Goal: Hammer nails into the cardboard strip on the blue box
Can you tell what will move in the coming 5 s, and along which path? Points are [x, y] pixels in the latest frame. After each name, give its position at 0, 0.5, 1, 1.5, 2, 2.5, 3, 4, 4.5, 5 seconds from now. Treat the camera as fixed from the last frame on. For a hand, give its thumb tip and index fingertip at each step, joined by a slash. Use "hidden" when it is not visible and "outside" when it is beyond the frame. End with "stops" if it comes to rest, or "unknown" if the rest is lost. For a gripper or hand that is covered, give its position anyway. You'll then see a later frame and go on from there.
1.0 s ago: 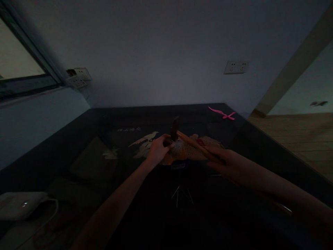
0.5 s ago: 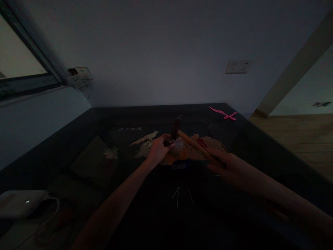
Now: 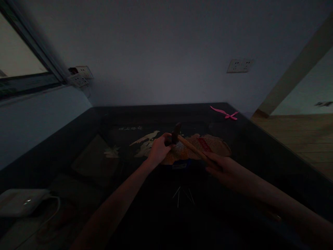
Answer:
hammer with wooden handle: [200, 153] [202, 152] [201, 150] [201, 152] [213, 153] [216, 158] [215, 159] [217, 157] [215, 156] [214, 146]
thin metal nail: [176, 192] [176, 192] [176, 192] [176, 192] [176, 192] [179, 191] [179, 170] [177, 136] [176, 140] [176, 141]
left hand: [174, 145]/[174, 139] [175, 145]/[174, 138] [175, 144]/[174, 138] [174, 144]/[174, 139] [175, 143]/[175, 131] [176, 198]/[178, 194] [166, 187]/[167, 188] [175, 137]/[176, 134] [175, 141]/[176, 138] [175, 143]/[176, 140]
right hand: [208, 169]/[198, 160] [208, 167]/[198, 158] [208, 166]/[198, 158] [208, 168]/[198, 163] [215, 174]/[208, 161] [218, 179]/[211, 164] [218, 181]/[210, 165] [217, 176]/[212, 163] [216, 176]/[210, 164] [218, 166]/[209, 151]

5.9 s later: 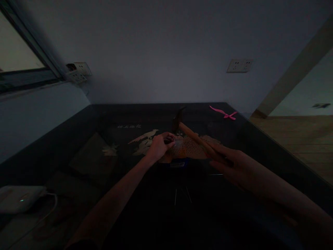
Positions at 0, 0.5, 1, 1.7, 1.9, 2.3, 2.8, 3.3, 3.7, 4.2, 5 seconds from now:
hammer with wooden handle: [204, 144] [201, 146] [200, 152] [200, 148] [202, 150] [200, 150] [201, 148] [199, 152] stops
right hand: [208, 163]/[196, 151] [206, 163]/[194, 152] [206, 166]/[195, 159] [207, 165]/[196, 156] [208, 165]/[197, 157] [205, 165]/[195, 156] [205, 165]/[195, 153] [205, 167]/[194, 159] [204, 167]/[195, 161] [205, 168]/[197, 162] [204, 167]/[194, 157]

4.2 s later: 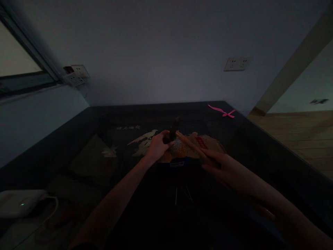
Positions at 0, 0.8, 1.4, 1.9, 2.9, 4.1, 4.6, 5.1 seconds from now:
hammer with wooden handle: [198, 150] [197, 151] [197, 149] [193, 152] [213, 151] [209, 157] stops
thin metal nail: [176, 197] [176, 197] [176, 197] [176, 197] [176, 197] [164, 191] [172, 143] [175, 138]
left hand: [172, 143]/[172, 136] [173, 143]/[172, 137] [173, 143]/[172, 138] [173, 143]/[173, 135] [178, 163]/[179, 161] [156, 191]/[159, 192] [170, 145]/[171, 144] [175, 140]/[178, 133]
right hand: [203, 166]/[196, 161] [202, 165]/[193, 156] [202, 163]/[191, 152] [200, 164]/[188, 156] [216, 173]/[211, 159] [213, 178]/[207, 162] stops

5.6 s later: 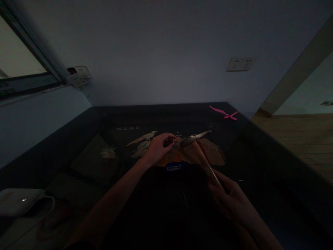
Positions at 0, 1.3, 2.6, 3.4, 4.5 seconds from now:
hammer with wooden handle: [206, 161] [200, 151] [199, 153] [198, 155] [192, 159]
left hand: [173, 144]/[176, 139] [172, 146]/[174, 141] [173, 146]/[174, 141] [173, 146]/[174, 141] [168, 147]/[169, 139]
right hand: [207, 183]/[203, 168] [203, 171]/[193, 158] [203, 173]/[192, 158] [203, 173]/[195, 166] [194, 173]/[186, 165]

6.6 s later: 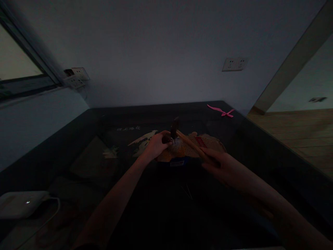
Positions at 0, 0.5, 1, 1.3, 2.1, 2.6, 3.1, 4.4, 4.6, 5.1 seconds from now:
hammer with wooden handle: [199, 150] [208, 149] [213, 148] [212, 149] [212, 148] [210, 148] [211, 143] [206, 144] stops
left hand: [170, 143]/[173, 137] [170, 141]/[172, 132] [185, 183]/[185, 182] [182, 178]/[183, 179] [176, 135]/[177, 134] [178, 140]/[178, 140] stops
right hand: [204, 164]/[195, 158] [210, 167]/[205, 153] [215, 169]/[210, 154] [215, 170]/[209, 155] [214, 167]/[209, 155] [212, 167]/[207, 155] [215, 163]/[207, 148] [211, 162]/[200, 149] [213, 161]/[202, 148] [212, 162]/[200, 152]

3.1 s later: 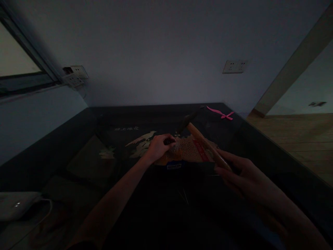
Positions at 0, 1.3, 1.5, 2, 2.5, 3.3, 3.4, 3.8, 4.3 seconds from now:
hammer with wooden handle: [209, 147] [203, 148] [204, 148] [202, 148] [201, 154] [200, 156] [201, 154] [201, 154] [202, 152]
right hand: [212, 169]/[205, 152] [208, 168]/[198, 154] [209, 166]/[199, 152] [208, 167]/[197, 156] [209, 170]/[199, 159] [205, 172]/[195, 159] [206, 171]/[196, 158] [206, 172]/[196, 159] [207, 171]/[198, 157]

